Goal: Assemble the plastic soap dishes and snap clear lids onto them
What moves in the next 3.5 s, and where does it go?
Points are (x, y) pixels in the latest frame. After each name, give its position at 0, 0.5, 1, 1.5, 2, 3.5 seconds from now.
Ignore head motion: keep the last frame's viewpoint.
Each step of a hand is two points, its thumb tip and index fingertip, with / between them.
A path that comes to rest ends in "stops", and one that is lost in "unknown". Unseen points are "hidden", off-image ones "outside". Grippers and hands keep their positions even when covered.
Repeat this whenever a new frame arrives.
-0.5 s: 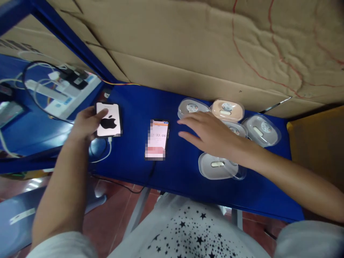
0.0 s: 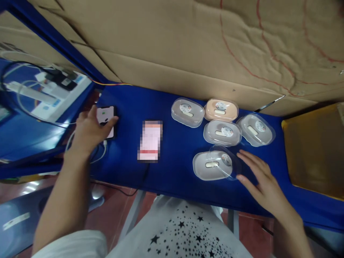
grey soap dish base: (212, 166) (214, 164) (211, 167) (208, 170) (205, 167) (205, 156)
clear lid with sticker: (225, 162) (223, 160) (212, 166) (207, 167) (206, 166) (205, 154)
left hand: (119, 119)/(103, 111) (204, 179)/(210, 157) (199, 182)/(203, 155) (200, 186)/(204, 154) (197, 180)/(202, 152) (196, 163)/(204, 142)
right hand: (238, 176)/(238, 154) (226, 176)/(224, 155) (214, 184)/(208, 169) (210, 183)/(202, 170) (207, 180)/(199, 169) (203, 169)/(195, 160)

